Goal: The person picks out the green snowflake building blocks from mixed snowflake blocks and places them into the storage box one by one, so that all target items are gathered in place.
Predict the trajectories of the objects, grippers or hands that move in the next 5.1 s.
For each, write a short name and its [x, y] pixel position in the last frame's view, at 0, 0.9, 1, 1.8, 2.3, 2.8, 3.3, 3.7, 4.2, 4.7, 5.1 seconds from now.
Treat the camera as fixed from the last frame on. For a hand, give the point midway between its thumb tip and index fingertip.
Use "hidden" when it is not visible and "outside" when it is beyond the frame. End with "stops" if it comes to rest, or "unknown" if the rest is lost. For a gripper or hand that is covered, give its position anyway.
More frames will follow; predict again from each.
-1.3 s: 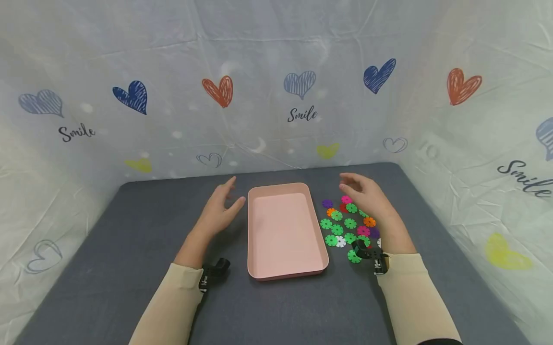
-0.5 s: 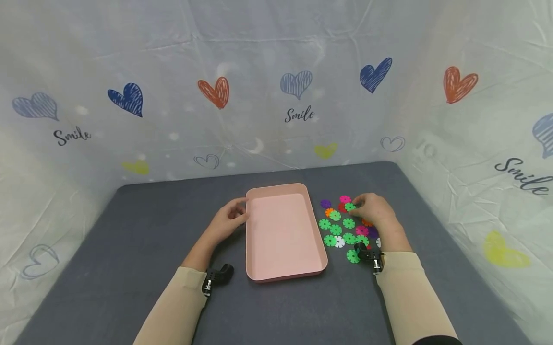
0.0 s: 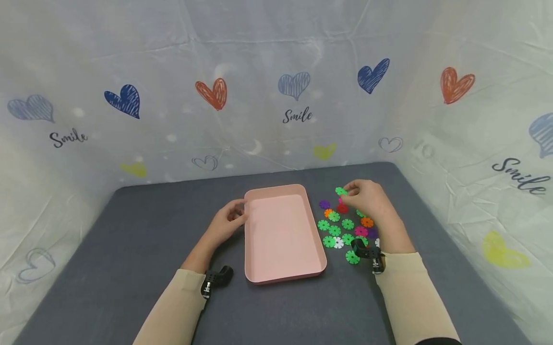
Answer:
green snowflake block: [341, 192] [296, 204] [285, 213] [259, 272] stops
green snowflake block: [361, 213] [361, 213] [361, 213] [361, 213] [361, 213] [361, 213] [361, 213] [360, 211] [359, 198] [313, 190] [279, 212]
right hand: [341, 195] [295, 206] [284, 215] [262, 273] [262, 268] [308, 200] [356, 199] [362, 214] [355, 197] [312, 189] [279, 212]

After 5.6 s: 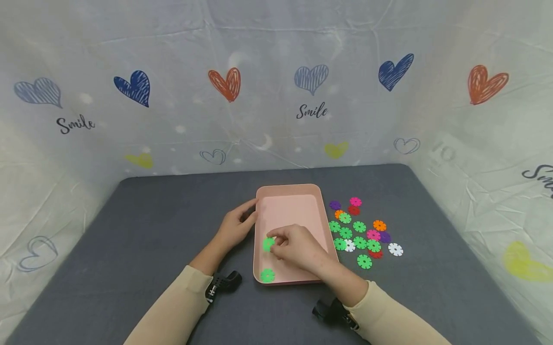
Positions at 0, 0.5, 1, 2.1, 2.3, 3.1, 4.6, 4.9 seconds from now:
green snowflake block: [270, 244] [266, 257] stops
green snowflake block: [346, 218] [346, 218] [346, 218] [348, 211] [342, 200] [269, 230] [267, 245] [267, 245]
right hand: [269, 243] [265, 257] [282, 225] [347, 218] [336, 201] [266, 231] [329, 203] [361, 222]

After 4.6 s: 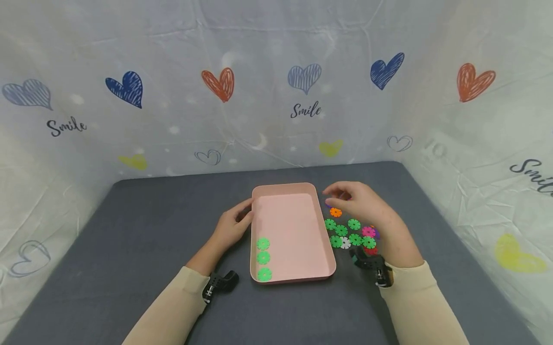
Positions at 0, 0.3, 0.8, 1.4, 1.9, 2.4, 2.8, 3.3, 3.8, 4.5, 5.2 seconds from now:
green snowflake block: [354, 224] [354, 224] [354, 217] [310, 178] [268, 211] [265, 229] stops
green snowflake block: [330, 224] [330, 224] [330, 224] [330, 224] [330, 224] [330, 224] [330, 224] [330, 224] [329, 223] [310, 188] [267, 200]
right hand: [324, 201] [356, 219] [354, 219] [306, 177] [264, 211] [260, 231] [269, 214] [326, 210] [328, 225] [306, 188] [265, 200]

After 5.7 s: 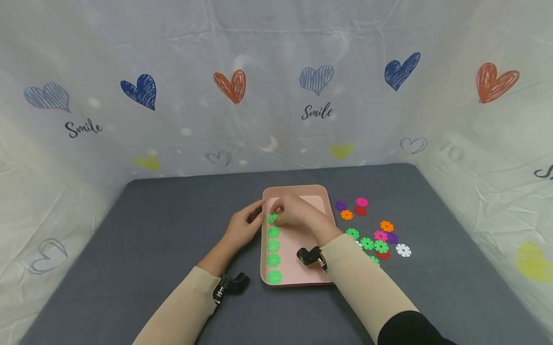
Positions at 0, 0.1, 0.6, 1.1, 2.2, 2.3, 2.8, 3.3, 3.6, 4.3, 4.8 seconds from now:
green snowflake block: [353, 234] [353, 234] [353, 234] [353, 234] [319, 218] [308, 227] [293, 270] [295, 276] stops
green snowflake block: [348, 245] [348, 245] [348, 245] [348, 245] [348, 245] [348, 245] [348, 245] [348, 245] [348, 245] [345, 243] [327, 225]
right hand: [269, 219] [269, 220] [293, 205] [345, 225] [317, 218] [306, 227] [293, 271] [297, 261] [333, 232] [349, 244] [322, 228]

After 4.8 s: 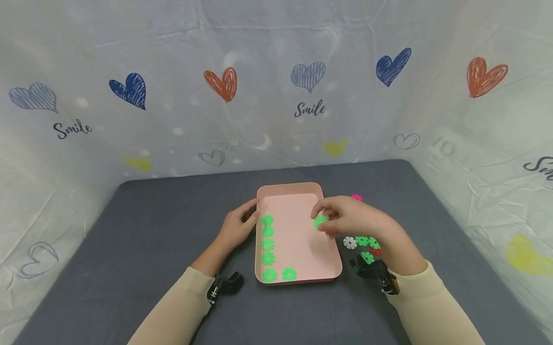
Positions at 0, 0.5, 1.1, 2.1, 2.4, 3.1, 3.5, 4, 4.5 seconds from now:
green snowflake block: [321, 222] [287, 255] stops
green snowflake block: [362, 241] [362, 241] [362, 241] [359, 234] [312, 220] [285, 242] stops
right hand: [315, 225] [287, 256] [290, 241] [348, 229] [307, 219] [280, 244] [281, 241] [312, 223] [372, 243]

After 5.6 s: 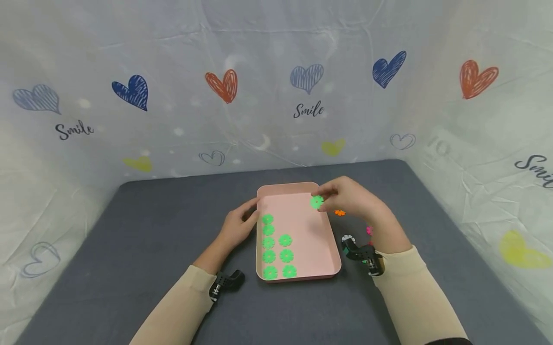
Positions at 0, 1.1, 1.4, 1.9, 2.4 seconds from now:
green snowflake block: [317, 202] [283, 228] stops
right hand: [314, 202] [283, 225] [305, 210] [358, 251] [361, 243]

